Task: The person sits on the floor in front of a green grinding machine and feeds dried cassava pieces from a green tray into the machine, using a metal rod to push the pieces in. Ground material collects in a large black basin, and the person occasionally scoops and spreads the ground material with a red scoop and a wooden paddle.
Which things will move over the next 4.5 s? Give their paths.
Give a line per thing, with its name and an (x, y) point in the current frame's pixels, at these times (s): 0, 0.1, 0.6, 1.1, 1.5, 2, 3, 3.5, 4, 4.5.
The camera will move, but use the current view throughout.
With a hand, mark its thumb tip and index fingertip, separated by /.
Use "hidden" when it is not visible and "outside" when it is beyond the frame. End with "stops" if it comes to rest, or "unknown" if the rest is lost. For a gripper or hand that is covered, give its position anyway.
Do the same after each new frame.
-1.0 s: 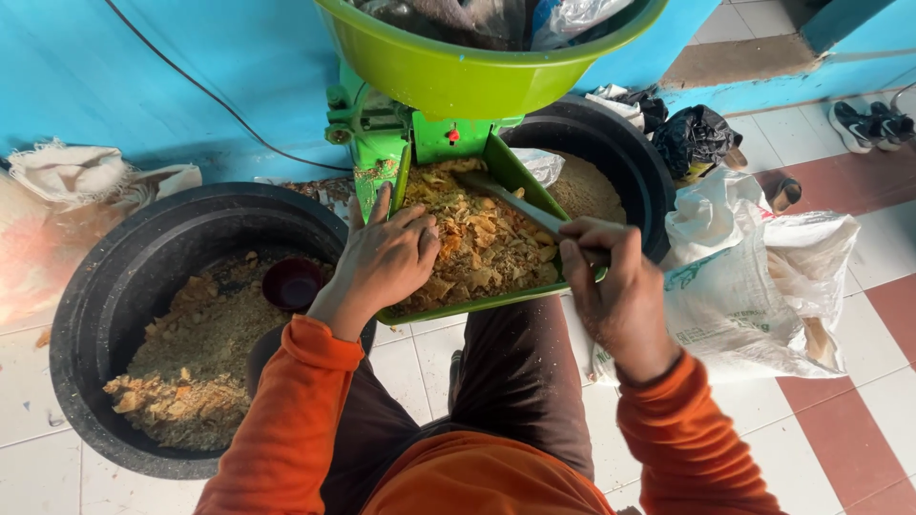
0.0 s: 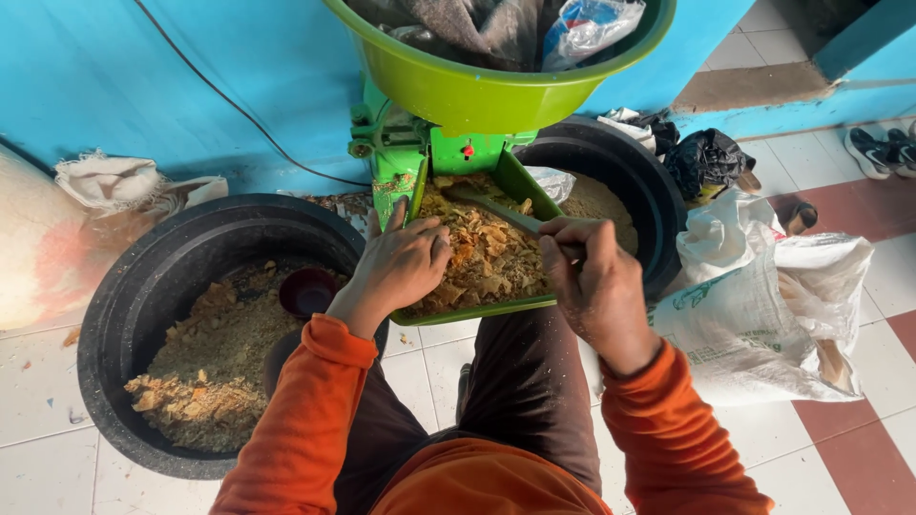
long wooden paddle: (515, 219) (511, 223) (514, 233) (511, 226) (533, 219) (530, 221) (495, 234) (503, 243) (497, 220) (604, 222)
right hand: (555, 247)/(576, 243) (544, 250)/(563, 249) (552, 265)/(571, 263) (532, 258)/(550, 253) (564, 251)/(582, 248) (567, 252)/(584, 248) (519, 264)/(537, 256) (524, 268)/(544, 264) (509, 252)/(523, 249) (657, 247)/(685, 230)

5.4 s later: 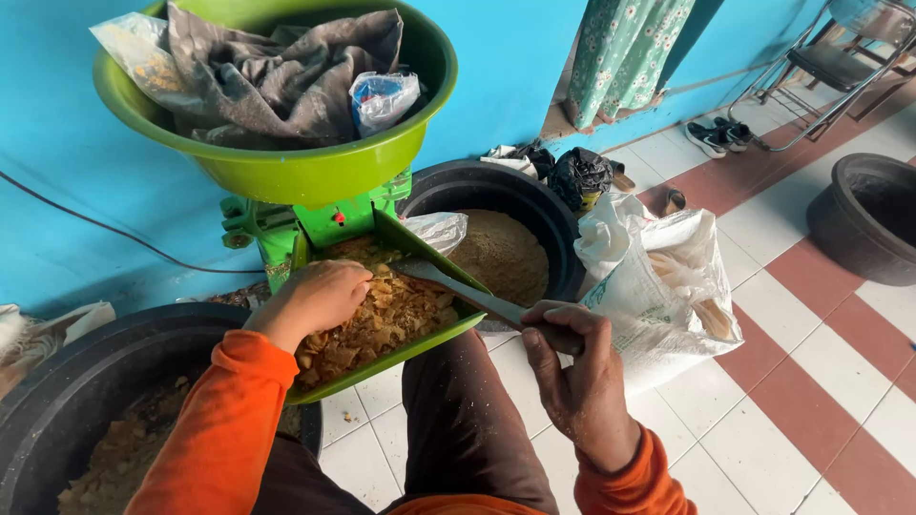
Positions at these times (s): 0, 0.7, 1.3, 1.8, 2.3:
left hand: (367, 283)/(365, 282) (362, 288)/(368, 279) (332, 304)/(352, 290) (333, 312)/(354, 295) (335, 325)/(359, 298)

